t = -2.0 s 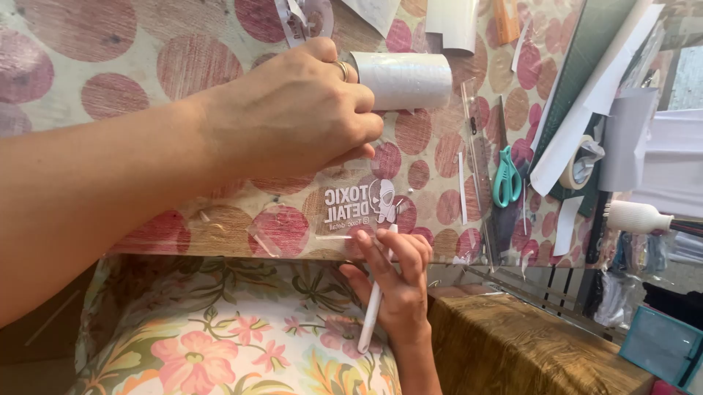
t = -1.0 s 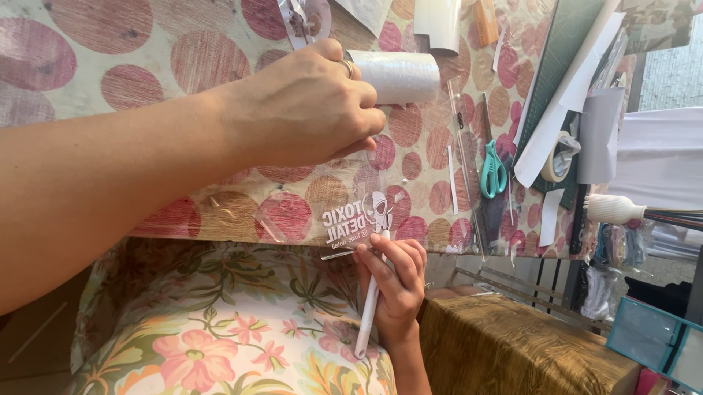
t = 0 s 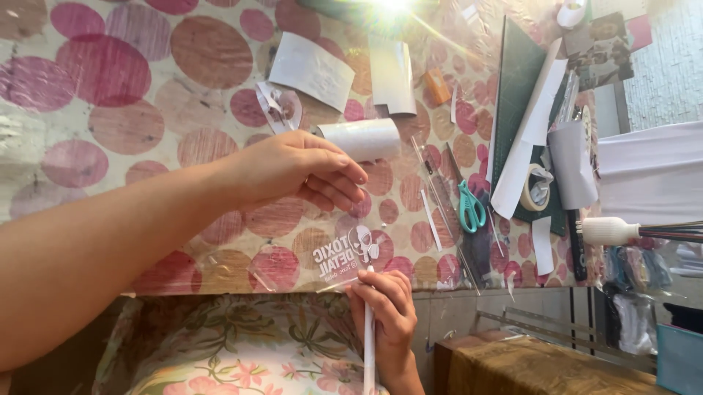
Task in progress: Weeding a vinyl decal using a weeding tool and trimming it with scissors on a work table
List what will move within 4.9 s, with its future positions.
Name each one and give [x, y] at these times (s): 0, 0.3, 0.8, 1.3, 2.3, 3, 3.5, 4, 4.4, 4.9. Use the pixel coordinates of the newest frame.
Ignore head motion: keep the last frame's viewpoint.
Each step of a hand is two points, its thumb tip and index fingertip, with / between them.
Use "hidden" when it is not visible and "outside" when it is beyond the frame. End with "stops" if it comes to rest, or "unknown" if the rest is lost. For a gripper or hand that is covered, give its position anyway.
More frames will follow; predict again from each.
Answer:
white hooked weeding tool: [369, 327] [380, 331] [435, 289] [422, 299] [420, 300] stops
left hand: [349, 161]/[368, 186] [351, 167]/[368, 190] [370, 195]/[379, 203] [372, 203]/[378, 205] stops
right hand: [349, 289]/[356, 288] [358, 292]/[364, 289] [399, 247]/[427, 251] [392, 262]/[412, 263] [391, 263]/[413, 267] [386, 263]/[408, 267] [390, 266]/[410, 267] [389, 261]/[408, 268] [389, 265]/[407, 267] [388, 267]/[407, 268]

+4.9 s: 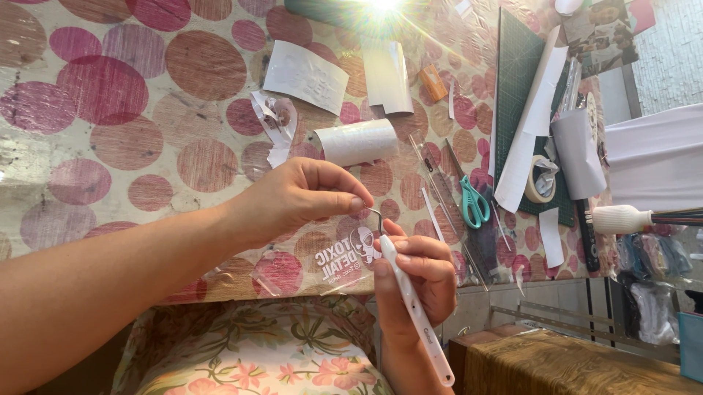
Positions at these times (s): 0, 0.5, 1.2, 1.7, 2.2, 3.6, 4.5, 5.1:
white hooked weeding tool: [411, 301] [411, 303] [428, 300] [446, 296] [399, 307] [381, 305] stops
clear sheet with white Toxic Detail decal: [347, 252] [347, 252] [347, 252] [349, 250] [344, 221] stops
left hand: [364, 204]/[371, 207] [364, 209]/[370, 208] [364, 206]/[372, 205] [325, 246]/[314, 253] [323, 245]/[320, 228] [321, 229]/[335, 230] [320, 236]/[340, 235] [319, 237]/[344, 233]
right hand: [382, 266]/[401, 267] [382, 268]/[399, 268] [401, 269]/[417, 269] [421, 278]/[432, 268] [370, 273]/[384, 277] [361, 277]/[372, 278] stops

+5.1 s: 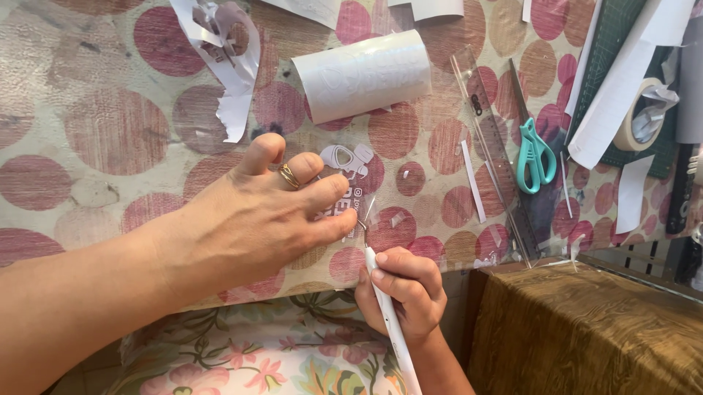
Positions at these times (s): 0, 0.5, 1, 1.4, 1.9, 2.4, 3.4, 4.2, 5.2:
white hooked weeding tool: [389, 314] [390, 315] [398, 312] [397, 311] [396, 309] [396, 309] [399, 312] [413, 305] [424, 309]
left hand: [306, 222]/[340, 219] [299, 229]/[348, 217] [295, 213]/[349, 216] [322, 219]/[359, 205] [327, 218]/[348, 194] [327, 219]/[350, 195] [330, 219]/[350, 194] stops
right hand: [365, 271]/[377, 278] [365, 271]/[376, 279] [371, 270]/[386, 277] [368, 267]/[384, 275] [365, 266]/[382, 271] [365, 266]/[383, 272] [369, 269]/[386, 275] [376, 261]/[396, 266] [387, 269]/[408, 270]

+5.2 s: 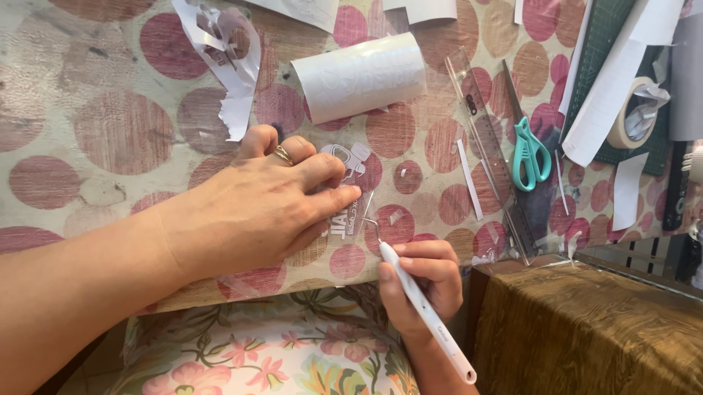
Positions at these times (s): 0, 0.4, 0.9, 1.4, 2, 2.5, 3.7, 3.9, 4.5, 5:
white hooked weeding tool: [422, 305] [406, 292] [393, 279] [392, 286] [391, 283] [412, 283] [506, 257] [508, 262] [510, 272] [559, 274]
clear sheet with white Toxic Detail decal: [345, 185] [345, 185] [342, 200] [343, 193] [338, 204] [340, 206] [337, 218] stops
left hand: [333, 216]/[351, 195] [331, 220]/[352, 195] [330, 215]/[360, 184] [335, 207]/[362, 159] [318, 155]/[360, 141] [318, 158]/[360, 140] [298, 116]/[337, 121] [295, 113]/[336, 119] [326, 161]/[307, 150] [330, 135]/[313, 153]
right hand: [386, 266]/[406, 267] [377, 279]/[401, 236] [384, 243]/[382, 237] [382, 248]/[378, 242] [367, 244]/[384, 250] [378, 246]/[402, 250] [539, 263]/[508, 214] [538, 263]/[505, 215] [535, 268]/[504, 250] [478, 212]/[497, 208]

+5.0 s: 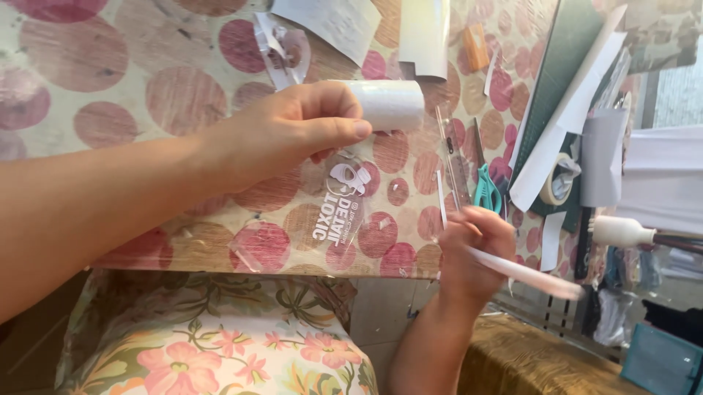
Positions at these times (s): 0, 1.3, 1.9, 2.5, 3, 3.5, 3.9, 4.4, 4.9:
white hooked weeding tool: [510, 269] [393, 253] [404, 283] [364, 266] [382, 265] [444, 260] [442, 258] [423, 268] [395, 268]
left hand: [365, 129]/[347, 141] [366, 113]/[375, 128] [367, 130]/[362, 143] [361, 121]/[373, 142] [361, 123]/[373, 141] [360, 127]/[376, 146] [362, 131]/[389, 144] [363, 139]/[389, 149] [366, 146]/[389, 156]
right hand: [452, 219]/[468, 215] [376, 221]/[387, 210] [381, 242]/[389, 238] [350, 176]/[361, 193] [384, 191]/[379, 197] [402, 198]/[404, 199] [400, 190]/[406, 189] [406, 187]/[411, 189] [414, 188]/[412, 188]

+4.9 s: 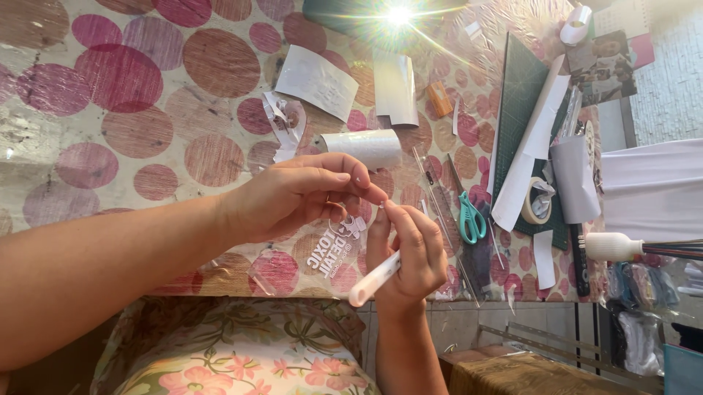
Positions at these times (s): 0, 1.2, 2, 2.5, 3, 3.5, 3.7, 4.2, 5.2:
white hooked weeding tool: [380, 274] [386, 260] [402, 275] [374, 263] [494, 301] [499, 309] [487, 303] [571, 361] [403, 273]
left hand: [346, 178]/[365, 184] [349, 201]/[372, 202] [348, 212]/[394, 202] [347, 232]/[391, 214] [340, 225]/[388, 213] [338, 203]/[373, 201] [336, 201]/[370, 199] [351, 207]/[388, 212] [352, 217]/[363, 221]
right hand: [388, 207]/[386, 207] [398, 212]/[394, 209] [404, 214]/[405, 213] [397, 216]/[395, 213] [492, 268]/[491, 267] [513, 302]/[516, 302] [505, 297]/[507, 296] [538, 317]/[543, 316] [371, 222]/[377, 222]

